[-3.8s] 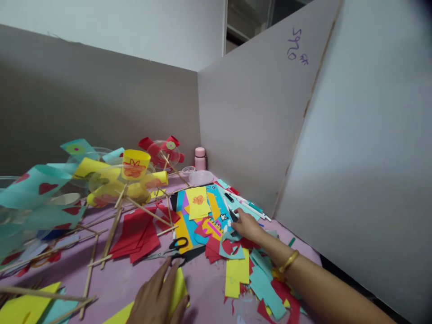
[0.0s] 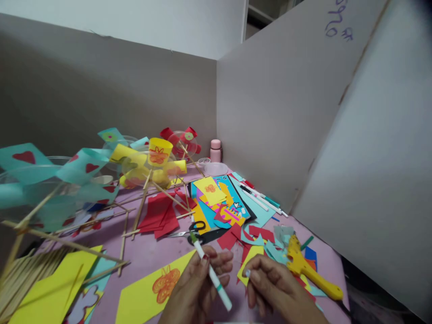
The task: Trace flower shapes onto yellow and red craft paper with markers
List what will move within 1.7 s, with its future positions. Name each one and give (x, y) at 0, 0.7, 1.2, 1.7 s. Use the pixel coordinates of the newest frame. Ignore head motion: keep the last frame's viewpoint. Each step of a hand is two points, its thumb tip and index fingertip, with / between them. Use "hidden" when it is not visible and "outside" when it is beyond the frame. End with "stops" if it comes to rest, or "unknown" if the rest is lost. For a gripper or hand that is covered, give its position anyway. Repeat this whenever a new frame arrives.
white marker with green tip: (211, 273) (183, 285) outside (195, 257)
small marker cap: (247, 273) (219, 296) hidden hidden
left hand: (212, 256)/(215, 257) (182, 269)/(183, 270) (182, 305)/(196, 320) (162, 316)/outside
right hand: (250, 271)/(246, 284) (217, 292)/(216, 304) outside (168, 270)/(171, 284)

